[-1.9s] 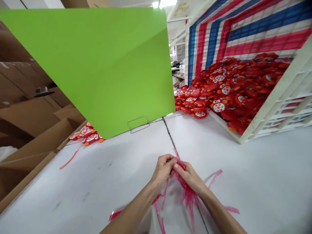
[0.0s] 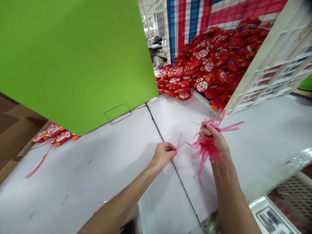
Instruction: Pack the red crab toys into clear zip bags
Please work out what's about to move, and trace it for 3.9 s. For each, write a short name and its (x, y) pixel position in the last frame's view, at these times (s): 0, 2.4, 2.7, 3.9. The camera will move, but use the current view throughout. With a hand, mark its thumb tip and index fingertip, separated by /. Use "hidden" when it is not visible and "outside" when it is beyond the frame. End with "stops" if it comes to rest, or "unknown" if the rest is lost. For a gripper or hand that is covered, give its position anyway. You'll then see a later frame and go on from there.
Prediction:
bunch of pink plastic strips: (210, 144) (173, 160) (175, 171) (176, 163)
left hand: (177, 155)/(178, 154) (165, 140)/(167, 141) (169, 160)/(179, 157) (184, 171)/(184, 171)
right hand: (205, 123)/(203, 126) (163, 144)/(168, 152) unknown

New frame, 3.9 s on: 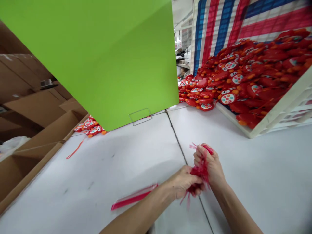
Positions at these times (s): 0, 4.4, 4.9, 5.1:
left hand: (207, 184)/(206, 184) outside outside outside
right hand: (199, 146)/(204, 154) outside outside outside

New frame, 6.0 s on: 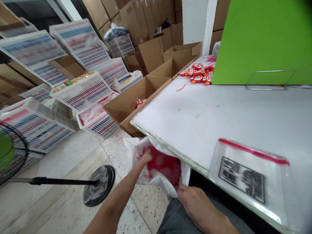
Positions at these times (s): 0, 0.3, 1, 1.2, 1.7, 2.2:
white plastic bag of pink scraps: (157, 167) (156, 167) (156, 166) (156, 167) (155, 167) (151, 164)
left hand: (157, 152)/(155, 149) (165, 159)/(165, 155) unknown

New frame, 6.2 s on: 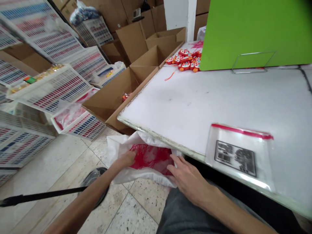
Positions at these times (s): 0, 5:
right hand: (172, 174)/(170, 173) outside

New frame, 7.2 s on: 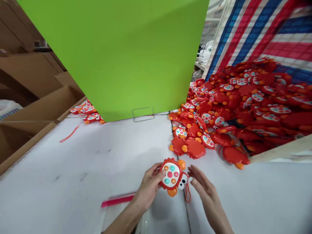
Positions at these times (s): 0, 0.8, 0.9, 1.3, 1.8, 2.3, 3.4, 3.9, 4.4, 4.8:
red crab toy: (172, 176) (164, 172) (164, 173) (168, 175) (140, 157) (124, 143) stops
red crab toy: (195, 148) (195, 148) (195, 148) (195, 148) (195, 148) (192, 151) (169, 176) (153, 168) (146, 148) (146, 148)
red crab toy: (179, 146) (179, 146) (179, 146) (179, 146) (179, 146) (179, 146) (179, 146) (179, 146) (179, 143) (172, 170)
left hand: (167, 171)/(168, 166) (162, 166)/(162, 167) (160, 165)/(162, 165) (166, 174)/(166, 166) (144, 159)/(140, 156) (162, 166)/(164, 163) (172, 186)/(170, 171) (152, 168)/(151, 165) (156, 166)/(158, 164) (164, 165)/(164, 161)
right hand: (189, 182)/(188, 167) (184, 170)/(181, 164) (183, 172)/(179, 167) (177, 176)/(175, 172) (190, 162)/(192, 149) (198, 155)/(195, 151) (170, 174)/(172, 164) (175, 167)/(175, 155) (181, 149)/(181, 141) (179, 166)/(176, 161)

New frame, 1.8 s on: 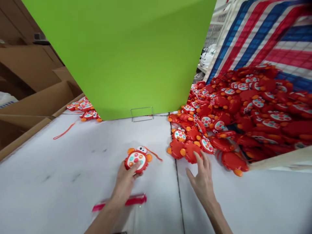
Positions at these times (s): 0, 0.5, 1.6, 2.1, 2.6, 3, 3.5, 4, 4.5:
red crab toy: (136, 161) (120, 145) stops
red crab toy: (193, 152) (192, 156) (166, 182) (150, 173) (143, 151) stops
red crab toy: (176, 149) (176, 149) (176, 149) (176, 149) (178, 146) (169, 174) (165, 179) (167, 182) (140, 169)
left hand: (141, 162)/(136, 159) (159, 170)/(161, 167) (168, 192)/(167, 176) (148, 172)/(148, 168) (153, 170)/(155, 168) (161, 170)/(162, 165) (165, 184)/(164, 173) (166, 190)/(166, 180) (138, 170)/(138, 167)
right hand: (188, 167)/(191, 154) (198, 160)/(194, 156) (167, 180)/(170, 168) (173, 172)/(173, 159) (180, 153)/(180, 144) (177, 172)/(174, 166) (173, 174)/(169, 171) (164, 180)/(167, 168) (174, 159)/(176, 148)

